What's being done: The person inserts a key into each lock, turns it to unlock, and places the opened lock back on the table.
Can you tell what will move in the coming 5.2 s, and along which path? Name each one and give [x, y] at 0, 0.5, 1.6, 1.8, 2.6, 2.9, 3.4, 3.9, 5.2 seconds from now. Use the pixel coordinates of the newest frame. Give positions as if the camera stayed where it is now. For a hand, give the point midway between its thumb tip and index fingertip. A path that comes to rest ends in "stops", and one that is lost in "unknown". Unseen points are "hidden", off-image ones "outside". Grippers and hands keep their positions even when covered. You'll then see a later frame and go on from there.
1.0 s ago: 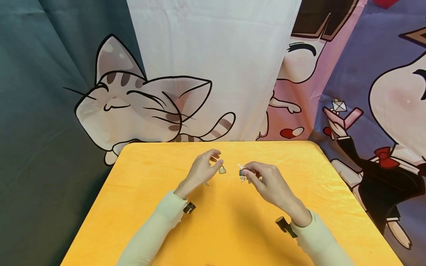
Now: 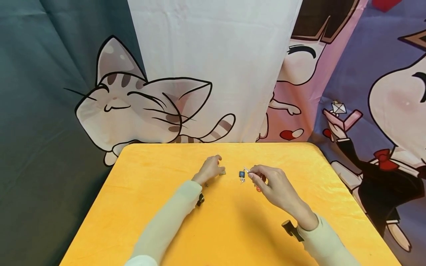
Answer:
silver padlock: [222, 172] [223, 170] [223, 170] [223, 172] [226, 165] [227, 161] [227, 159] [227, 159] [220, 165]
silver keys on a ring: [247, 171] [247, 171] [248, 173] [248, 173] [249, 169] [249, 168] [249, 165] [245, 165] [230, 172]
left hand: [223, 164] [223, 167] [224, 175] [225, 176] [226, 170] [227, 167] [229, 164] [229, 162] [223, 168]
right hand: [248, 178] [248, 179] [248, 182] [248, 182] [249, 176] [250, 174] [250, 173] [247, 172] [232, 178]

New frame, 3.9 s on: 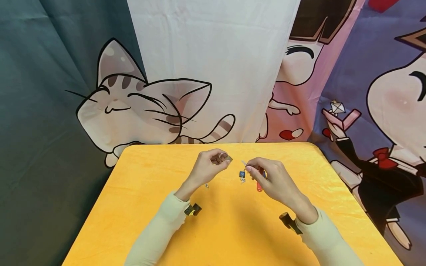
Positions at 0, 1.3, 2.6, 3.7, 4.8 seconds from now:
silver padlock: [226, 158] [219, 164] [222, 169] stops
silver keys on a ring: [244, 164] [229, 171] [230, 173] [232, 178] [227, 179]
left hand: [229, 161] [223, 168] [226, 174] stops
right hand: [246, 171] [232, 178] [229, 178] [229, 184] [231, 175]

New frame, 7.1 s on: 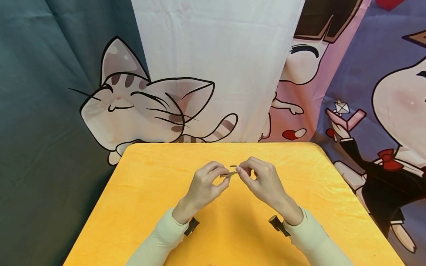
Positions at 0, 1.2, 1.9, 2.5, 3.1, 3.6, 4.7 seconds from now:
left hand: [229, 176] [227, 175] [226, 174] [223, 170] [226, 173] [227, 173] [227, 167]

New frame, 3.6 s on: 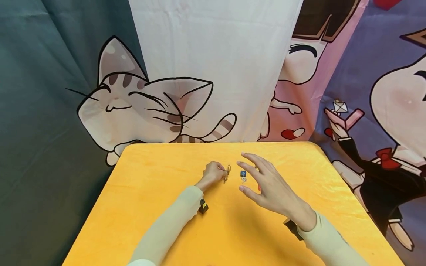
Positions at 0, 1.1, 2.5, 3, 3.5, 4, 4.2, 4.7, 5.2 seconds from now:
left hand: [226, 173] [226, 167] [208, 166] [208, 164] [203, 164] stops
right hand: [238, 177] [244, 174] [240, 167] [227, 161] [214, 169] [210, 179] [210, 183] stops

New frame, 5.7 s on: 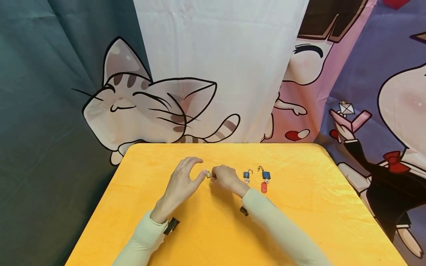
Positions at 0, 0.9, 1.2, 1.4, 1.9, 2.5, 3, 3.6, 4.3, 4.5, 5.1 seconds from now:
small key set: [213, 177] [225, 159] [228, 160] [230, 161] [228, 169] [225, 174] [226, 175] [224, 175] [224, 172] [227, 172] [233, 172]
left hand: [204, 168] [206, 165] [209, 164] [213, 164] [221, 169] [222, 173] [223, 175] [222, 175] [221, 170] [218, 164] [213, 161]
right hand: [212, 179] [225, 164] [229, 165] [232, 166] [229, 175] [226, 178] [224, 179] [224, 180] [225, 180] [228, 179] [233, 179]

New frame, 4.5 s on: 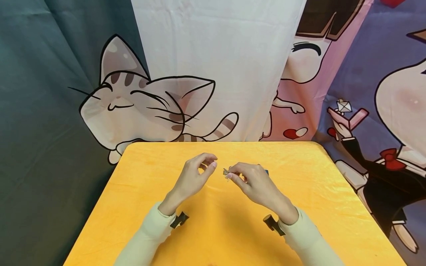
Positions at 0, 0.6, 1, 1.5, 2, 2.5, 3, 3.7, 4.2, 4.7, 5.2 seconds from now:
small brass padlock: [208, 174] [208, 174] [208, 174] [208, 174] [208, 172] [208, 172] [210, 169] [217, 162] [221, 161] [225, 166] [229, 170]
small key set: [226, 171] [232, 171] [236, 172] [236, 172] [236, 173] [237, 173] [238, 173] [236, 169] [234, 170] [233, 172] [232, 173]
left hand: [217, 163] [212, 160] [208, 161] [206, 168] [207, 173] [210, 175] [212, 172] [218, 164] [221, 162] [224, 166] [225, 170]
right hand: [226, 178] [232, 177] [237, 178] [237, 179] [236, 180] [237, 181] [239, 180] [237, 175] [236, 177] [234, 179] [233, 180]

